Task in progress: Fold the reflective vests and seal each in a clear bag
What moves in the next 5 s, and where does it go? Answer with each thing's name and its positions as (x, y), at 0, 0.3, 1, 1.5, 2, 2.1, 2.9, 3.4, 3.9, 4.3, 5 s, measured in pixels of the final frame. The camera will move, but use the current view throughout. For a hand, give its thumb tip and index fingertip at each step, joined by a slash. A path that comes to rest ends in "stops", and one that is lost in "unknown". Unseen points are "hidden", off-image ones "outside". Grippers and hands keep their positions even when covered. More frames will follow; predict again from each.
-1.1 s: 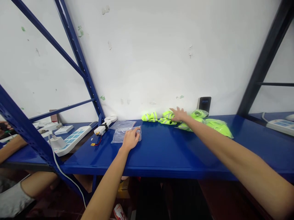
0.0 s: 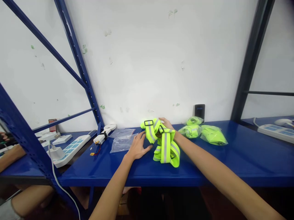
neon reflective strap vest: (163, 139) (161, 144) (158, 142) (156, 139) (156, 140) (156, 140) (157, 142) (158, 143) (158, 147) (153, 150) (154, 145)
left hand: (151, 146)/(149, 134) (147, 133)/(146, 128) (136, 129)/(139, 127) (150, 134)/(149, 131) (147, 134)/(143, 127) (149, 135)/(146, 128) (141, 136)/(141, 131) (152, 136)/(145, 127) (149, 134)/(148, 129) (146, 134)/(145, 128) (150, 139)/(142, 126)

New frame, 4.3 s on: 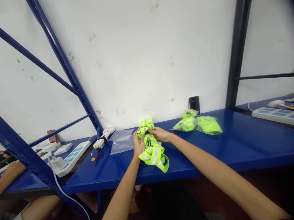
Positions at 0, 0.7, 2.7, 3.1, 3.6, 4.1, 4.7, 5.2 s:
neon reflective strap vest: (152, 149) (152, 144) (145, 141) (149, 134) (154, 132) (151, 135) (150, 134) (155, 136)
right hand: (147, 131)/(146, 132) (153, 129)/(151, 122) (152, 135)/(148, 125) (155, 129)/(151, 123) (158, 126)/(155, 122) (157, 130)/(153, 125) (154, 128)/(152, 123) (158, 126)/(157, 127)

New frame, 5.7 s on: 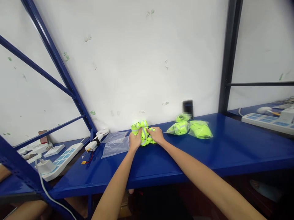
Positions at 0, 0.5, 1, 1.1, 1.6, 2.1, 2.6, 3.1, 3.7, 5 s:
neon reflective strap vest: (145, 136) (140, 145) (142, 132) (142, 133) (143, 131) (140, 132) (143, 133) (136, 136) (135, 139) (140, 143)
left hand: (142, 129)/(142, 128) (140, 133)/(142, 131) (141, 131)/(143, 128) (142, 135)/(142, 131) (141, 134)/(142, 128) unknown
right hand: (147, 129)/(150, 135) (139, 134)/(144, 140) (147, 123)/(144, 127) (148, 125)/(148, 129) (149, 126)/(149, 130) (150, 124)/(150, 122) (149, 124)/(153, 130) (138, 123)/(138, 127) (136, 144)/(133, 130) (145, 148)/(136, 137)

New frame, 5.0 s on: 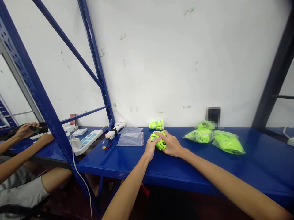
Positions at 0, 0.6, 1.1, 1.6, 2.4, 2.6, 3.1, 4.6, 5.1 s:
neon reflective strap vest: (159, 140) (161, 141) (162, 138) (156, 142) (155, 134) (155, 133) (151, 137) stops
clear plastic bag: (131, 139) (131, 139) (131, 139) (131, 139) (137, 140) (139, 139) (138, 135) (136, 127) (142, 124)
left hand: (161, 138)/(160, 135) (159, 134)/(164, 134) (157, 134)/(156, 130) (144, 141)/(141, 140) (147, 146)/(146, 147) (148, 147)/(146, 149) (146, 141)/(147, 144) (145, 139)/(147, 138) (149, 142)/(150, 140)
right hand: (163, 146)/(156, 133) (161, 148)/(156, 131) (162, 145)/(158, 131) (160, 149)/(153, 136) (154, 140)/(154, 127) (154, 140)/(153, 126) (152, 146)/(149, 131) (152, 148)/(151, 129) (153, 144)/(153, 131)

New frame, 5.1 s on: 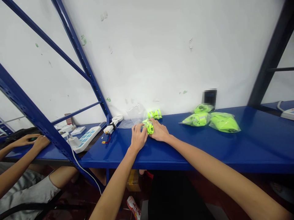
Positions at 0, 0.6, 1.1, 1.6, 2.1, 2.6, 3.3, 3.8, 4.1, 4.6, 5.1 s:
clear plastic bag: (137, 115) (143, 112) (147, 112) (150, 113) (152, 114) (145, 115) (147, 120) (149, 116) (144, 119) (147, 121) (151, 122)
left hand: (146, 132)/(147, 130) (146, 123)/(148, 122) (146, 123)/(145, 119) (150, 125)/(148, 121) (148, 128)/(146, 124) (136, 123)/(143, 122) (141, 125)/(146, 127) (150, 125)/(147, 121) (150, 130)/(145, 122) (151, 133)/(147, 128) (151, 135)/(150, 130)
right hand: (150, 134)/(149, 121) (149, 133)/(150, 118) (153, 121)/(154, 121) (157, 121)/(155, 118) (157, 124)/(155, 122) (151, 128)/(149, 124) (152, 132)/(151, 129) (153, 130)/(151, 124) (152, 131)/(150, 123) (153, 133)/(152, 129) (155, 134)/(156, 133)

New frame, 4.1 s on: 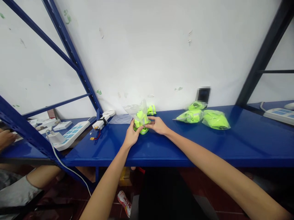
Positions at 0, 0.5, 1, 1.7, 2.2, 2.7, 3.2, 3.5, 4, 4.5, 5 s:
neon reflective strap vest: (142, 122) (143, 123) (146, 123) (144, 127) (142, 130) (142, 130) (144, 129) (142, 129) (136, 125) (138, 129) (143, 127)
clear plastic bag: (138, 114) (141, 117) (146, 118) (144, 124) (142, 125) (141, 126) (142, 125) (140, 125) (134, 123) (137, 127) (142, 125)
left hand: (144, 126)/(139, 118) (145, 130)/(141, 125) (145, 132)/(143, 126) (144, 134)/(136, 119) (140, 132)/(137, 124) (140, 132)/(137, 125) (140, 130)/(137, 126) (137, 130)/(136, 129) (136, 133)/(136, 136) (131, 129)/(130, 132) (134, 127)/(134, 126)
right hand: (146, 127)/(144, 119) (147, 130)/(146, 126) (149, 131)/(150, 129) (148, 121)/(153, 130) (144, 132)/(144, 119) (145, 131)/(143, 122) (146, 130)/(143, 123) (144, 129)/(142, 125) (147, 130)/(143, 130) (143, 143)/(137, 127) (144, 129)/(142, 121)

